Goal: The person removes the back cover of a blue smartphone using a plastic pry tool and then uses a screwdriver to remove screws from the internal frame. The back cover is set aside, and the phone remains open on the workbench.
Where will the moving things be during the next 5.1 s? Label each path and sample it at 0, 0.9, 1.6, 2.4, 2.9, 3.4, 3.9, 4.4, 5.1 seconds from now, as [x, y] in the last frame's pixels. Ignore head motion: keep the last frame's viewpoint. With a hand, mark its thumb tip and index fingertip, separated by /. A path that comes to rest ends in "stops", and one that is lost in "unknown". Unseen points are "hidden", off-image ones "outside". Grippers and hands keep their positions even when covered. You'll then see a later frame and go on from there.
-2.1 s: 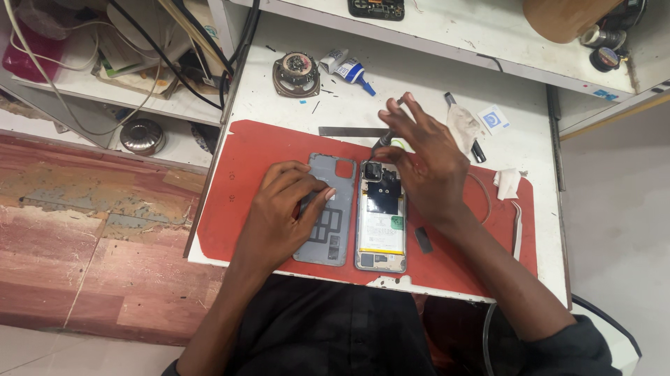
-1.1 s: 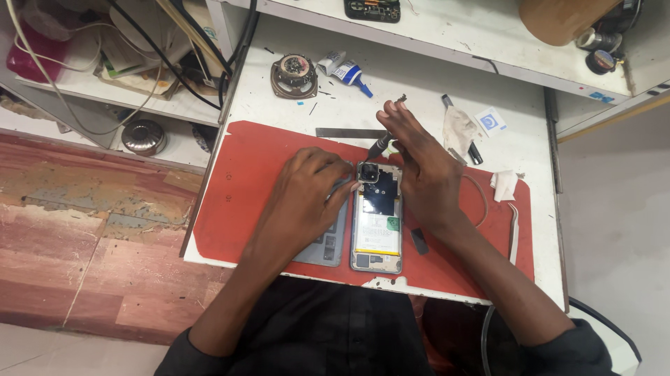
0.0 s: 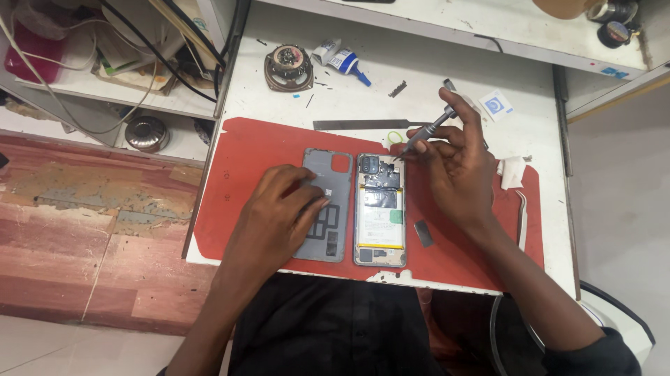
gray precision screwdriver: [424, 134] [411, 135] [407, 144] [413, 149] [417, 149] [414, 148] [437, 135] stops
left hand: [322, 205]/[316, 194] [334, 199]/[332, 184] [398, 163]/[396, 145] [387, 138]/[402, 123] [385, 160]/[387, 151] [384, 169]/[385, 158] [376, 172]/[373, 164] [381, 178]/[382, 160] [362, 182]/[363, 176]
right hand: [422, 140]/[446, 91] [401, 143]/[410, 108] [422, 149]/[412, 129] [420, 159]/[424, 125] [416, 156]/[425, 121] [441, 157]/[422, 119] [433, 146]/[453, 99] [429, 145]/[445, 98] [430, 142]/[453, 96]

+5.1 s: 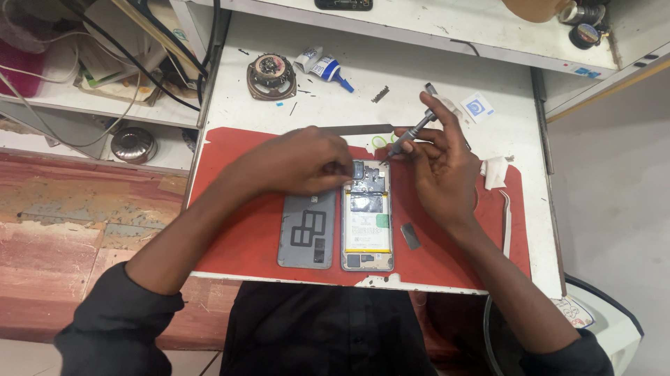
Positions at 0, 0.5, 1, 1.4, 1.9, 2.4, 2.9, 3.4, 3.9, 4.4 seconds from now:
gray precision screwdriver: [411, 134] [407, 135] [397, 138] [394, 139] [393, 145] [389, 144] [396, 147] [392, 154] [394, 146] [397, 146]
left hand: [344, 183]/[345, 177] [306, 218]/[307, 207] [326, 196]/[324, 184] [354, 181]/[361, 153] [353, 186]/[366, 160] [376, 152]/[379, 135] [390, 152]/[402, 146] [374, 132]/[386, 133] [362, 156]/[382, 153] [368, 160]/[379, 148]
right hand: [408, 142]/[427, 96] [409, 144]/[414, 101] [397, 143]/[399, 109] [385, 148]/[394, 119] [410, 144]/[396, 120] [406, 151]/[391, 123] [399, 155]/[393, 122] [417, 150]/[396, 123] [407, 153]/[403, 118] [402, 153]/[405, 115]

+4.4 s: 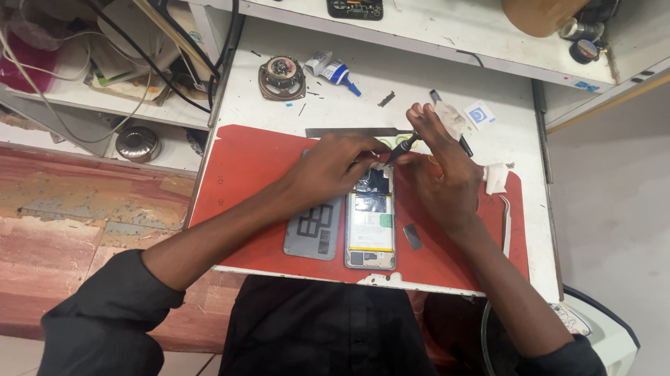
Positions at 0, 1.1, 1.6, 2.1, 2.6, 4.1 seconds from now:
gray precision screwdriver: [404, 146] [422, 140] [411, 146] stops
left hand: [376, 160]/[387, 148] [371, 170]/[368, 160] [328, 212]/[321, 199] [321, 220]/[308, 211] [329, 197]/[324, 191] [324, 185]/[318, 179]
right hand: [409, 154]/[413, 116] [420, 148]/[441, 102] [395, 156]/[411, 122] [422, 151]/[407, 125] [422, 153]/[405, 127] [421, 152]/[413, 118]

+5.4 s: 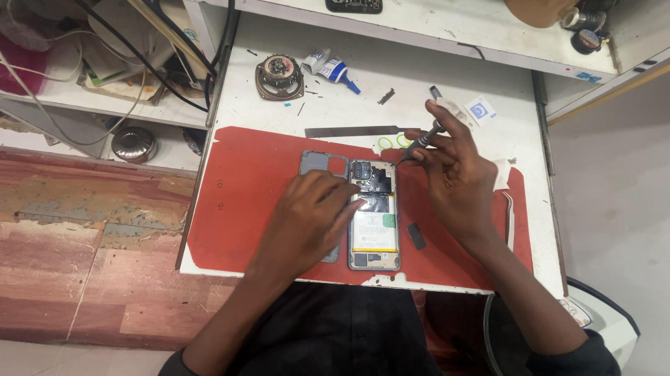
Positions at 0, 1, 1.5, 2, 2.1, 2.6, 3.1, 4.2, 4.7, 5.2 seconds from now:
gray precision screwdriver: [421, 142] [419, 148] [416, 146] [417, 162] [434, 157] [429, 165] [422, 167] [421, 170] [413, 168] [416, 174]
left hand: [358, 207]/[352, 191] [380, 217]/[380, 193] [380, 218]/[378, 189] [378, 200]/[373, 190] [361, 203]/[361, 195] [327, 218]/[323, 208] [327, 215]/[319, 208] [317, 206]/[316, 201] stops
right hand: [420, 148]/[433, 104] [431, 156]/[428, 120] [434, 157]/[428, 116] [421, 168]/[444, 114] [435, 166]/[464, 115] [426, 175]/[447, 131] [427, 174]/[434, 135] [420, 177]/[428, 142] [423, 173]/[419, 143] [440, 183]/[431, 142]

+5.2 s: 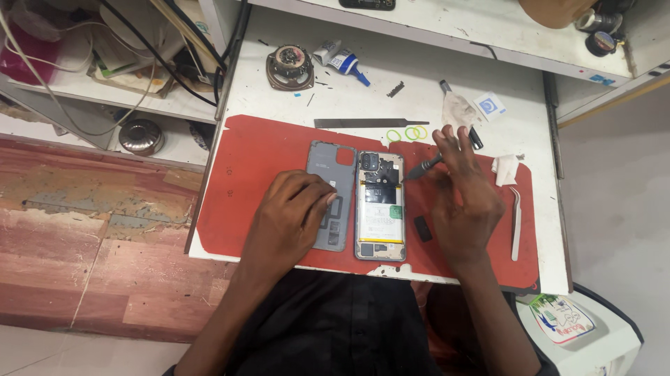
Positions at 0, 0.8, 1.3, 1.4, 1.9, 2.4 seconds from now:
left hand: [331, 199]/[328, 192] [331, 201]/[329, 195] [304, 177]/[312, 176] [306, 177]/[314, 175] [301, 175]/[309, 169] [319, 183]/[319, 174]
right hand: [448, 176]/[440, 136] [452, 172]/[445, 133] [437, 171]/[443, 135] [446, 171]/[441, 136] [452, 172]/[441, 136] [430, 175]/[446, 135]

